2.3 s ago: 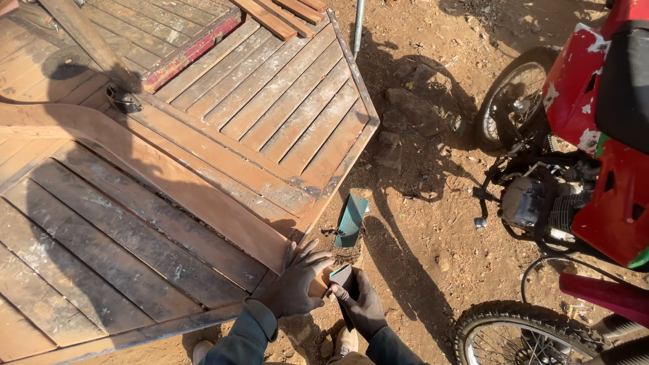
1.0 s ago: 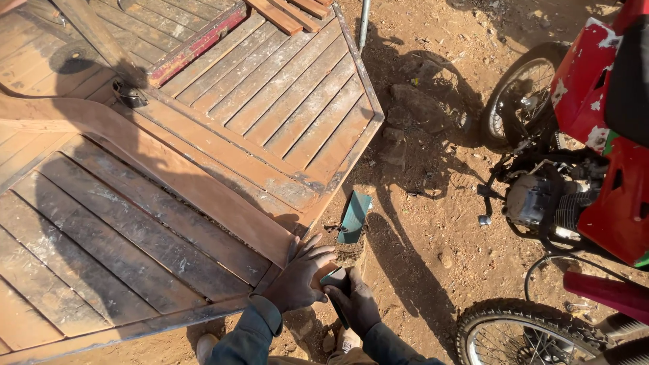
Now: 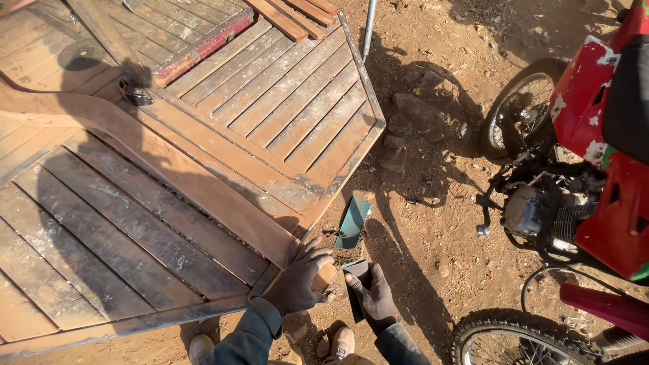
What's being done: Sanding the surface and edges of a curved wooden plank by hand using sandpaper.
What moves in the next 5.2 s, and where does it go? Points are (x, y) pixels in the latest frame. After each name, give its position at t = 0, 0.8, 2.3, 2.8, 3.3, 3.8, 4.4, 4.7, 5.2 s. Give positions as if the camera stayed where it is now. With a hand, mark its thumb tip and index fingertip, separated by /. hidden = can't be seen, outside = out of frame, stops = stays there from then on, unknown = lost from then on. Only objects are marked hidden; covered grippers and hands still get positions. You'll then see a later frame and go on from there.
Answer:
folded dark sandpaper: (357, 280) (345, 277) (326, 301) (346, 289) (336, 292) (350, 284) (338, 288) (344, 284) (344, 287)
left hand: (327, 302)/(332, 260) (327, 301)/(333, 257) (312, 298)/(332, 262) stops
right hand: (348, 279)/(352, 271) (343, 273)/(347, 272) (319, 302)/(325, 303) (331, 288)/(346, 284) (330, 291)/(343, 297) (341, 281)/(344, 275) (327, 291)/(343, 291) stops

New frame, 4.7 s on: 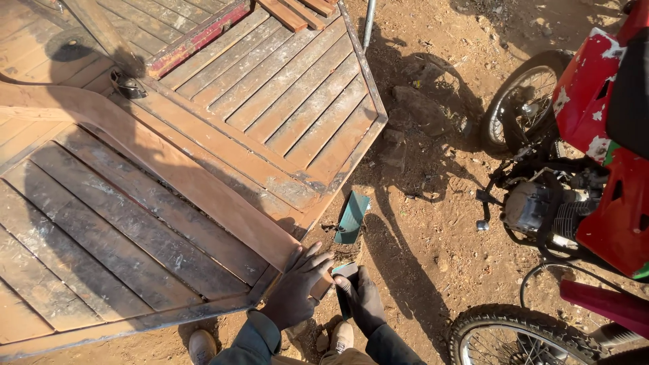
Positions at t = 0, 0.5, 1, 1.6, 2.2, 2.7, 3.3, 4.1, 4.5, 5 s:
folded dark sandpaper: (346, 280) (345, 283) (347, 285) (368, 288) (342, 281) (339, 283) (342, 279) (341, 278) (330, 289) (325, 297)
left hand: (312, 294)/(334, 260) (311, 296)/(334, 262) (313, 296)/(334, 259) (330, 292)/(334, 260) (318, 299)/(334, 260) stops
right hand: (332, 284)/(345, 287) (331, 286)/(347, 286) (341, 282)/(344, 281) (361, 280)/(365, 286) (338, 278)/(338, 276) (332, 283)/(336, 285) (337, 281)/(339, 279) (334, 284)/(336, 283) (324, 292)/(333, 293) (321, 298)/(334, 296)

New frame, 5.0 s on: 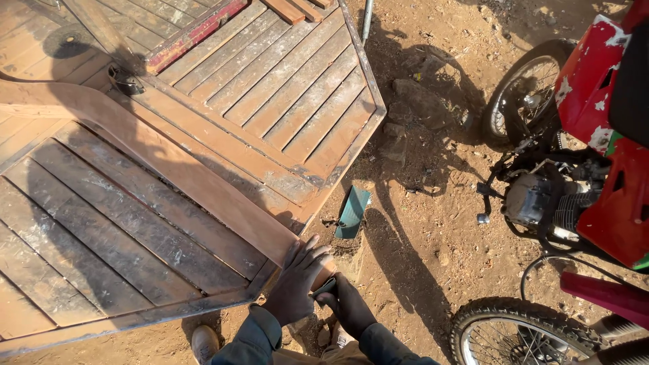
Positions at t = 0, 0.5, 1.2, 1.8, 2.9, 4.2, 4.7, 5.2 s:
folded dark sandpaper: (326, 289) (363, 266) (365, 263) (339, 271) (369, 292) (332, 296) (332, 284) (319, 288)
long curved wooden plank: (163, 160) (164, 160) (164, 160) (165, 160) (166, 157) (178, 154) (186, 171) (183, 169)
left hand: (316, 289)/(332, 254) (315, 288)/(333, 253) (324, 288)/(333, 253) (328, 284)/(334, 254) (333, 279)/(334, 253) (321, 279)/(333, 260) (310, 285)/(335, 258) (307, 272)/(336, 259)
right hand: (322, 289)/(335, 288) (356, 263)/(357, 264) (359, 259)/(359, 259) (333, 270)/(335, 273) (366, 281)/(369, 290) (338, 272)/(335, 285) (327, 286)/(339, 267) (308, 308)/(338, 269)

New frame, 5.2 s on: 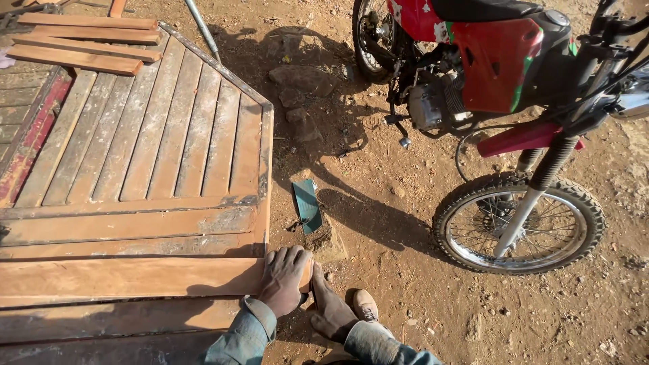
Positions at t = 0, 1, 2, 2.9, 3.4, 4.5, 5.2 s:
left hand: (293, 285)/(310, 257) (293, 275)/(311, 261) (302, 269)/(310, 260) (302, 272)/(310, 261) (304, 288)/(310, 262) (298, 278)/(313, 261) (304, 266)/(310, 258)
right hand: (313, 314)/(316, 264) (315, 312)/(308, 287) (318, 305)/(312, 273) (308, 291)/(319, 260) (320, 298)/(317, 262) (313, 299)/(303, 291) (309, 313)/(307, 289)

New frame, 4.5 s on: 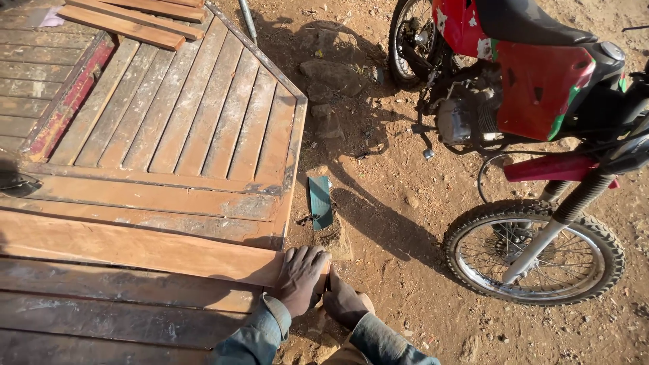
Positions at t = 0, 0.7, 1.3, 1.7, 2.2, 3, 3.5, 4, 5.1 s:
folded dark sandpaper: (327, 284) (315, 298) (312, 299) (347, 290) (350, 278) (337, 274) (334, 284) (333, 291) (332, 301)
long curved wooden plank: (127, 246) (123, 251) (120, 244) (121, 245) (118, 240) (102, 250) (102, 245) (97, 250) (84, 251)
left hand: (311, 273)/(328, 259) (317, 262)/(325, 255) (314, 270)/(327, 254) (316, 293)/(327, 258) (326, 290)/(328, 251) (318, 296)/(325, 256) (311, 295)/(327, 258) (319, 280)/(326, 257) (333, 297)/(326, 258)
right hand: (326, 297)/(316, 287) (318, 310)/(317, 285) (309, 311)/(308, 288) (348, 304)/(343, 276) (354, 291)/(341, 266) (333, 295)/(314, 269) (342, 304)/(326, 293) (333, 309)/(323, 294) (335, 301)/(329, 297)

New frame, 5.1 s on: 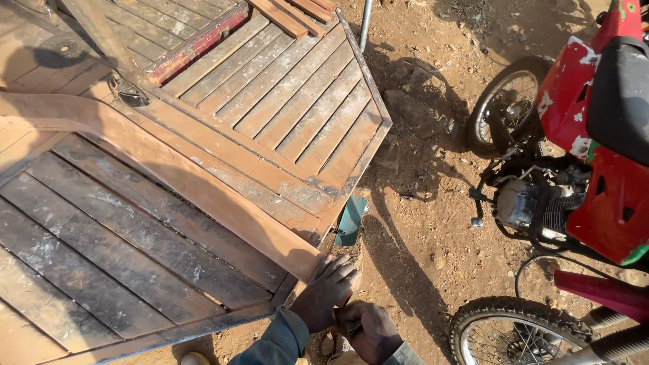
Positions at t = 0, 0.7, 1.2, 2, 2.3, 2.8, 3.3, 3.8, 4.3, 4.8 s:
folded dark sandpaper: (345, 317) (389, 318) (386, 309) (385, 300) (394, 303) (391, 303) (351, 289) (355, 286) (354, 288) hidden
long curved wooden plank: (174, 172) (184, 173) (185, 177) stops
left hand: (353, 313)/(361, 274) (341, 302)/(363, 270) (347, 301)/(364, 269) (356, 288)/(357, 283) (359, 284)/(354, 287) (361, 284)/(356, 280) (340, 298)/(352, 267) (338, 299)/(351, 269) (343, 294)/(354, 257) (349, 304)/(360, 270)
right hand: (348, 319)/(343, 312) (392, 324)/(387, 303) (389, 321)/(384, 297) (390, 320)/(382, 284) (398, 327)/(391, 290) (393, 323)/(386, 287) (357, 310)/(356, 268) (363, 310)/(356, 266) (363, 303)/(346, 266) (349, 322)/(334, 301)

